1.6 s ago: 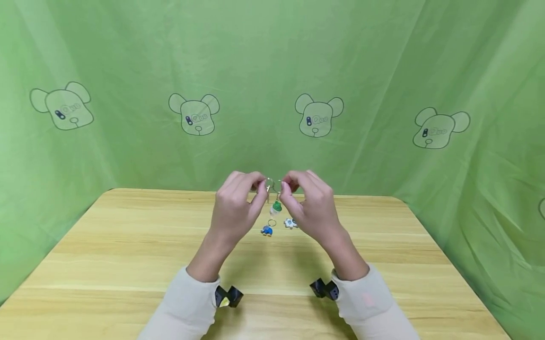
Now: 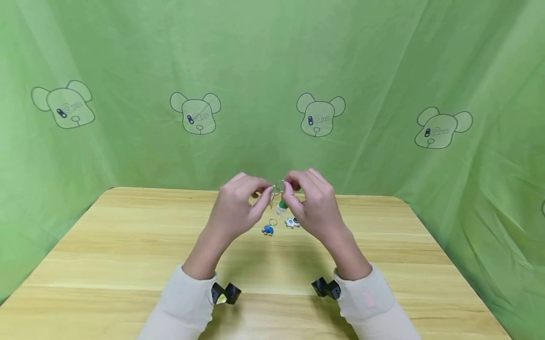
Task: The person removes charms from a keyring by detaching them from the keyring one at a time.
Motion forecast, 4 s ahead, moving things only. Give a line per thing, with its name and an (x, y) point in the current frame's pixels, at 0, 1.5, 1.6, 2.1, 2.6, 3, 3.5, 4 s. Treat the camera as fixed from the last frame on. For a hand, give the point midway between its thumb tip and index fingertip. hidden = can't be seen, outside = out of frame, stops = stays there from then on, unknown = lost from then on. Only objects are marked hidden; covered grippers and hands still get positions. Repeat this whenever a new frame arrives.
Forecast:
metal key on a ring: (271, 200) (261, 193) (261, 193) (251, 205) (242, 224) (237, 241) (235, 232) (239, 227)
green and white charm keychain: (282, 206) (298, 198) (293, 199) (278, 205) (258, 231) (255, 242) (261, 237) (259, 234)
left hand: (283, 188) (272, 182) (273, 182) (267, 195) (256, 216) (250, 229) (246, 222) (250, 217)
right hand: (300, 183) (317, 174) (317, 174) (296, 183) (274, 214) (266, 224) (267, 219) (266, 216)

